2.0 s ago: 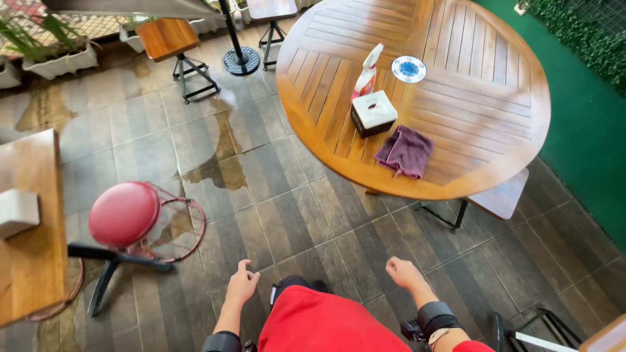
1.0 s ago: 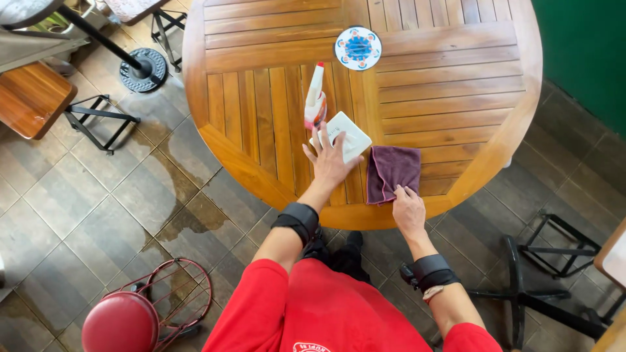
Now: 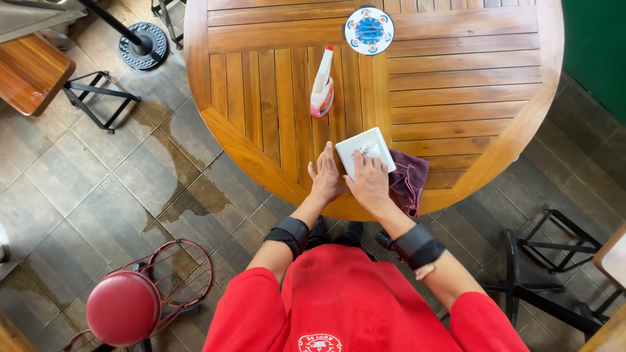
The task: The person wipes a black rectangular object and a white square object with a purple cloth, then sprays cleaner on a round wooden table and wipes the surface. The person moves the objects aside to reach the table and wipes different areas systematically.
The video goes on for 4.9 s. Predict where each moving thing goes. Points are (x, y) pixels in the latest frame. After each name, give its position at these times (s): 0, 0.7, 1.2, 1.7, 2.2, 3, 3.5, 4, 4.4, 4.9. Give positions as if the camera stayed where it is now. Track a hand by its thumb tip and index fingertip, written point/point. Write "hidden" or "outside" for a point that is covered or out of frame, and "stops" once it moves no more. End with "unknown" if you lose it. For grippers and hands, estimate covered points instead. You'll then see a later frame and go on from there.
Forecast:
white square tissue box lid: (365, 153) (368, 147) (425, 133) (431, 153) (437, 157) (438, 164) (392, 172) (431, 160) stops
black tissue box base: (344, 182) (346, 165) (365, 155) stops
pink tissue pack: hidden (350, 150) (350, 150) (379, 158) (379, 151) (311, 154) stops
spray bottle with pink cleaner: (322, 88) (322, 88) (322, 88) (322, 88) (322, 88) (322, 88) (322, 88) (322, 88) (328, 78) (387, 118)
left hand: (355, 188)/(326, 144) (360, 191)/(332, 143) (354, 168)/(345, 144) (349, 149)/(347, 148) (350, 145)/(352, 141) (293, 156)/(290, 154) (302, 161)/(293, 151) (322, 129)/(304, 109) (331, 76)/(326, 66) (393, 124)/(381, 113)
right hand: (345, 178)/(356, 150) (347, 162)/(360, 137) (408, 145)/(425, 123) (414, 172)/(427, 148) (425, 179)/(438, 158) (470, 169)/(459, 155) (419, 169)/(411, 161) (447, 170)/(443, 163) (452, 178)/(461, 166) (398, 122)/(377, 112)

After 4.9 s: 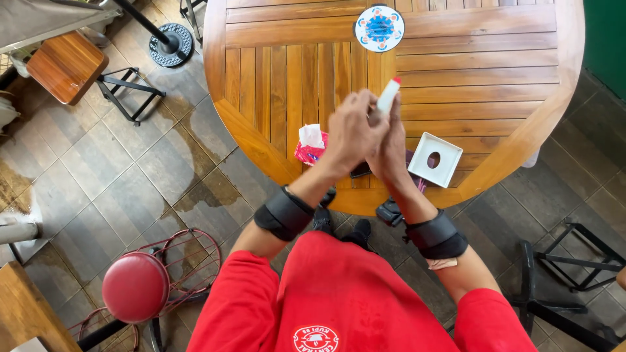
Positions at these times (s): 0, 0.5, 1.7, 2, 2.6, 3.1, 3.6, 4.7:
spray bottle with pink cleaner: (382, 110) (409, 201) (480, 116) (473, 117) stops
purple cloth: (416, 179) (416, 179) (407, 171) (407, 175) (412, 197) (402, 192) (399, 184) (405, 166)
left hand: (385, 114)/(375, 103) (338, 159)/(333, 152) (401, 200)/(415, 187) (390, 212)/(390, 197) (383, 185)/(381, 174) (393, 189)/(393, 165) (390, 193)/(386, 171) (337, 134)/(341, 124)
right hand: (391, 113)/(373, 103) (387, 179)/(388, 172) (465, 131)/(505, 113) (418, 192)/(428, 191) (430, 199)/(431, 186) (424, 194)/(429, 165) (431, 179)/(400, 168) (480, 170)/(450, 152)

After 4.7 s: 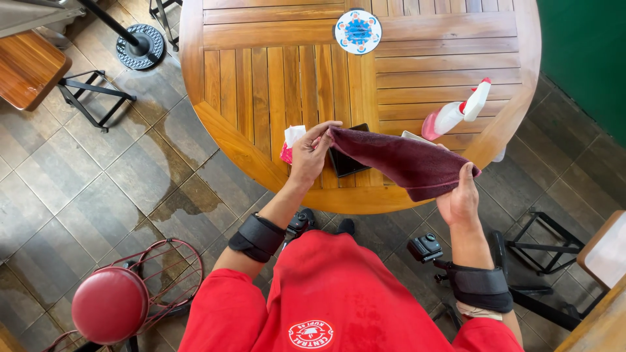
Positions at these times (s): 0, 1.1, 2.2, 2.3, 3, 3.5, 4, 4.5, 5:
black tissue box base: (349, 156) (349, 156) (349, 156) (349, 156) (353, 149) (370, 158) (375, 165) stops
purple cloth: (403, 160) (405, 167) (388, 183) (385, 185) (400, 182) (401, 180) (391, 174) (385, 175) (382, 176)
left hand: (331, 132)/(335, 122) (342, 147)/(340, 143) (390, 170)/(389, 139) (391, 176)/(396, 163) (345, 147)/(332, 130) (353, 177)/(335, 160) (355, 192)/(342, 140) (356, 194)/(355, 138) (355, 194)/(354, 140)
right hand: (472, 162)/(440, 147) (467, 166)/(446, 156) (400, 173)/(390, 165) (398, 171)/(386, 163) (422, 167)/(416, 162) (415, 172)/(416, 165) (366, 164)/(364, 153) (360, 169)/(360, 164) (356, 163)/(358, 161)

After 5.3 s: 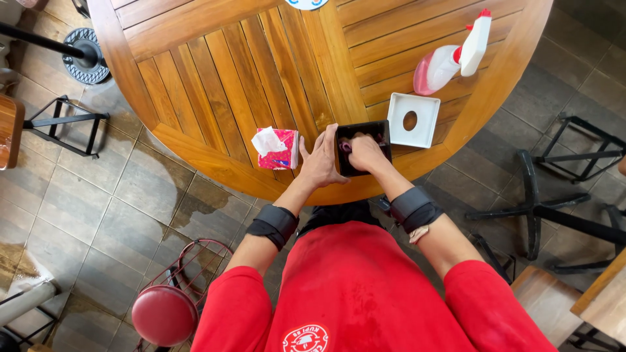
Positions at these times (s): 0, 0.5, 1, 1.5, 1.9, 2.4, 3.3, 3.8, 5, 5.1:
black tissue box base: (363, 148) (363, 147) (356, 157) (348, 162) (355, 161) (353, 162) (352, 169) (349, 170) (366, 160) (363, 161)
purple cloth: (364, 143) (361, 153) (369, 162) (367, 155) (364, 160) (360, 158) (354, 165) (355, 188) (393, 177) (393, 175)
left hand: (347, 185)/(332, 125) (348, 184)/(332, 126) (335, 184)/(341, 124) (318, 168)/(317, 129) (349, 203)/(320, 145) (348, 200)/(320, 144) (347, 204)/(327, 145) (336, 204)/(328, 145) (354, 194)/(370, 186) (351, 196)/(364, 184)
right hand: (353, 149)/(344, 139) (356, 163)/(349, 160) (371, 167)/(356, 169) (361, 152)/(352, 148) (337, 165)/(328, 159) (349, 182)/(348, 176) (352, 188)/(349, 185) (361, 188)/(366, 181) (344, 182)/(348, 159) (352, 187)/(347, 168)

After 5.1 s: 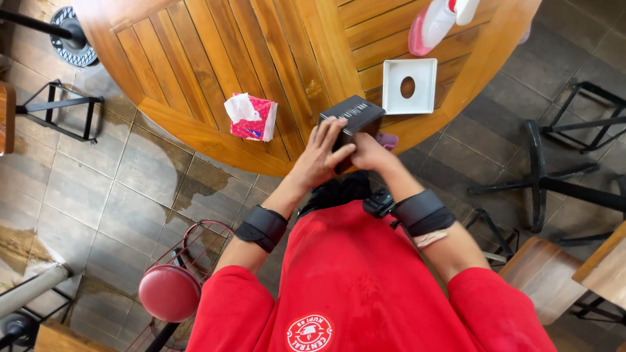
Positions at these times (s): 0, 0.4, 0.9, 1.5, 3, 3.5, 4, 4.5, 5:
black tissue box base: (352, 123) (352, 123) (351, 126) (339, 129) (348, 131) (348, 131) (351, 128) (353, 132) (345, 131)
purple cloth: (387, 141) (384, 143) (380, 147) (390, 166) (391, 147) (382, 139) (383, 152) (383, 159) (375, 151)
left hand: (342, 162)/(353, 148) (339, 158)/(350, 144) (345, 162)/(355, 147) (325, 162)/(327, 132) (332, 184)/(304, 143) (332, 174)/(330, 110) (338, 169)/(338, 129) (342, 171)/(334, 130) (343, 170)/(328, 125)
right hand: (344, 155)/(339, 136) (353, 145)/(351, 133) (336, 159)/(325, 140) (377, 162)/(368, 162) (390, 137)/(392, 128) (355, 151)/(356, 148) (344, 156)/(343, 151) (341, 156)/(342, 153) (344, 130)/(341, 124)

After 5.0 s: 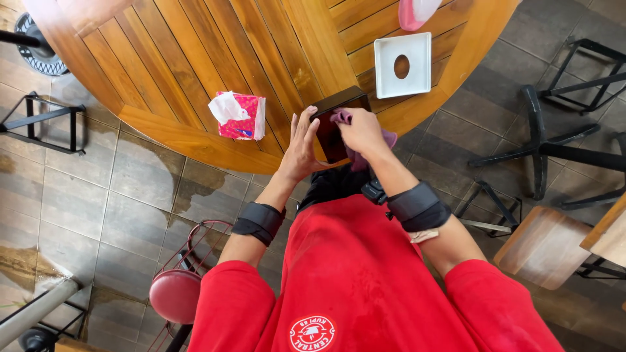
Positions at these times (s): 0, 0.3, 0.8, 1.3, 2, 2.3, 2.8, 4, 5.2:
black tissue box base: (338, 123) (340, 121) (330, 117) (354, 127) (355, 125) (357, 122) (358, 122) (355, 127) (356, 129)
purple cloth: (372, 140) (356, 141) (351, 124) (374, 127) (365, 120) (369, 120) (354, 133) (374, 130) (353, 146)
left hand: (340, 163)/(320, 119) (335, 165)/(314, 124) (343, 162)/(307, 119) (337, 163)/(304, 113) (340, 159)/(322, 98) (341, 161)/(321, 93) (332, 160)/(328, 96) (329, 155)/(325, 108) (323, 151)/(337, 105)
right hand: (337, 121)/(334, 114) (330, 145)/(319, 143) (356, 117)/(341, 116) (342, 122)/(338, 108) (344, 143)/(342, 140) (344, 137)/(343, 132) (346, 148)/(340, 152) (339, 127)/(339, 124) (335, 143)/(335, 143)

